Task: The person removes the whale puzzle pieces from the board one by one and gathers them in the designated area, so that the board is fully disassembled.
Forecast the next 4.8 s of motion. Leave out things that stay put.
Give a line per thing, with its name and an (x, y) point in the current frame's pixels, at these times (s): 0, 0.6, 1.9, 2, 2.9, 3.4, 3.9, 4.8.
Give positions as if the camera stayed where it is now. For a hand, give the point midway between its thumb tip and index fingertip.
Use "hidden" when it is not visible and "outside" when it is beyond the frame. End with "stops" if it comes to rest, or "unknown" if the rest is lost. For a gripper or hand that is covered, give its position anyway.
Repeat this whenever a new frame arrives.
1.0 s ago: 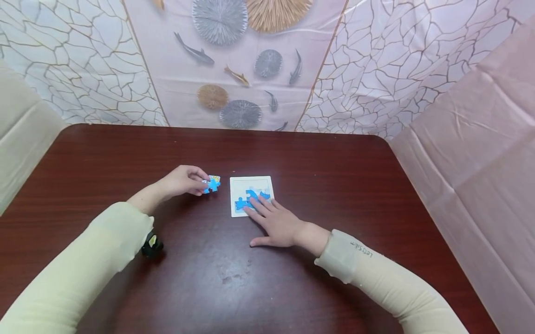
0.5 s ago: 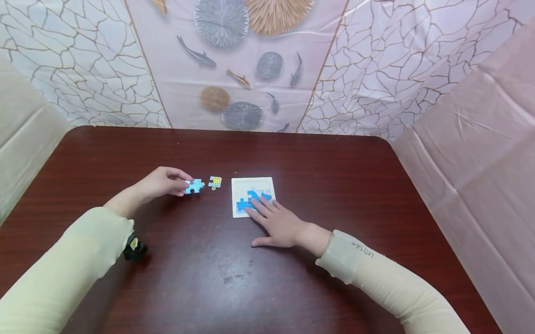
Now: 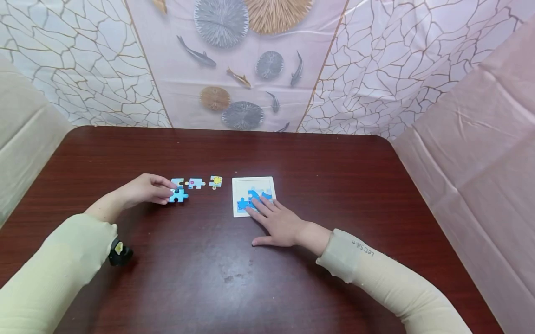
left hand: (182, 191) (178, 197) (236, 184) (241, 184) (256, 187) stops

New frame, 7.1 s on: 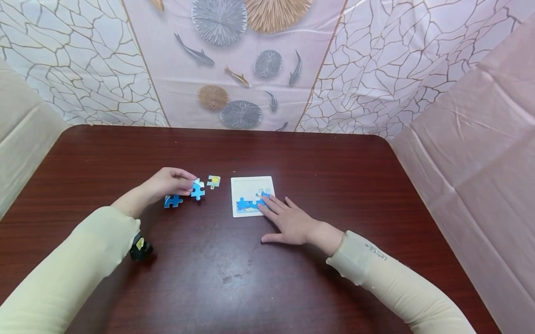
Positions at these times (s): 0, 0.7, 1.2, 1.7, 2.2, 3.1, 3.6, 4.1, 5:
blue whale-body puzzle piece: (197, 191) (193, 197) stops
left hand: (202, 182) (198, 189) (196, 188) (205, 180) (240, 181) (261, 189) (264, 189) (266, 189) (260, 187)

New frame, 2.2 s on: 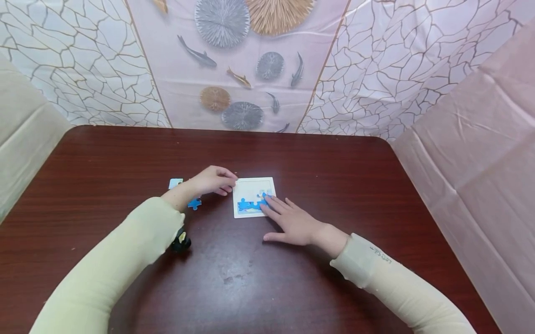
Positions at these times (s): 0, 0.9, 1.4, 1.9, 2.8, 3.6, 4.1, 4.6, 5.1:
white and blue whale-tail puzzle piece: (266, 194) (266, 194) (265, 194) (265, 194) (262, 193) (243, 191) (231, 191) (219, 191) (215, 197)
left hand: (242, 182) (263, 190) (265, 190) (268, 190) (262, 188) (244, 186) (232, 186) (220, 187) (216, 192)

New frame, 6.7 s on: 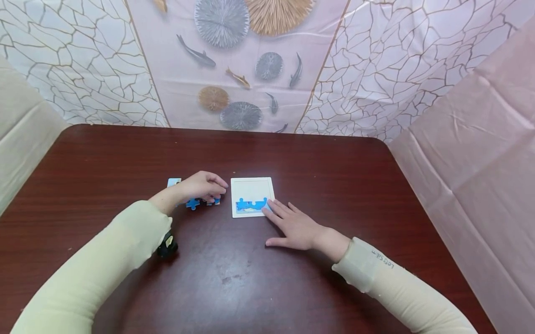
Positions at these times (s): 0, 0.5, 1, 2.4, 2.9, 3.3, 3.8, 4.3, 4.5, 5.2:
blue corner puzzle piece: (242, 206) (242, 206) (242, 206) (243, 205) (243, 204) (240, 203) (227, 201) (214, 201) (208, 201) (189, 206)
left hand: (233, 189) (248, 191) (248, 193) (247, 200) (247, 200) (243, 198) (232, 196) (218, 196) (213, 196) (194, 200)

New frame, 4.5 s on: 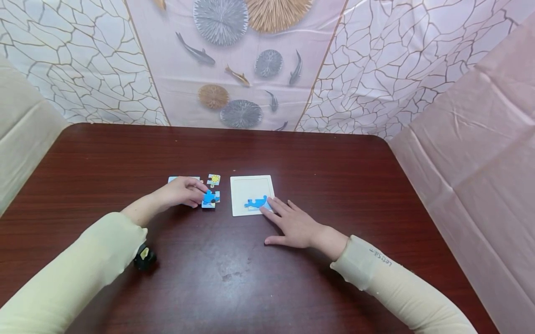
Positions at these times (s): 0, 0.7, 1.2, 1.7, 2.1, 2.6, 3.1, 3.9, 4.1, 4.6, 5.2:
blue corner puzzle piece: (208, 199) (189, 204) (176, 208) (170, 214) (170, 215) stops
left hand: (213, 194) (194, 198) (181, 202) (175, 208) (174, 208) (177, 203) (207, 193) (236, 195) (244, 194) (252, 194) (256, 197)

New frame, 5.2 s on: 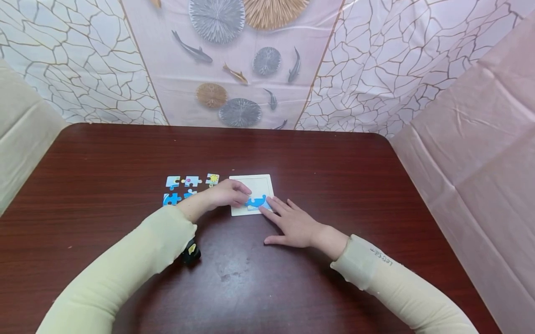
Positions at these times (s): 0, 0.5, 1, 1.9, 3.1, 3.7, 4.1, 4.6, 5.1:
blue whale-belly puzzle piece: (252, 203) (255, 203) (255, 203) (254, 202) (233, 201) (216, 202) (206, 206) (197, 210) (194, 214)
left hand: (255, 196) (256, 198) (256, 198) (255, 199) (234, 196) (217, 198) (207, 201) (200, 204) (196, 209)

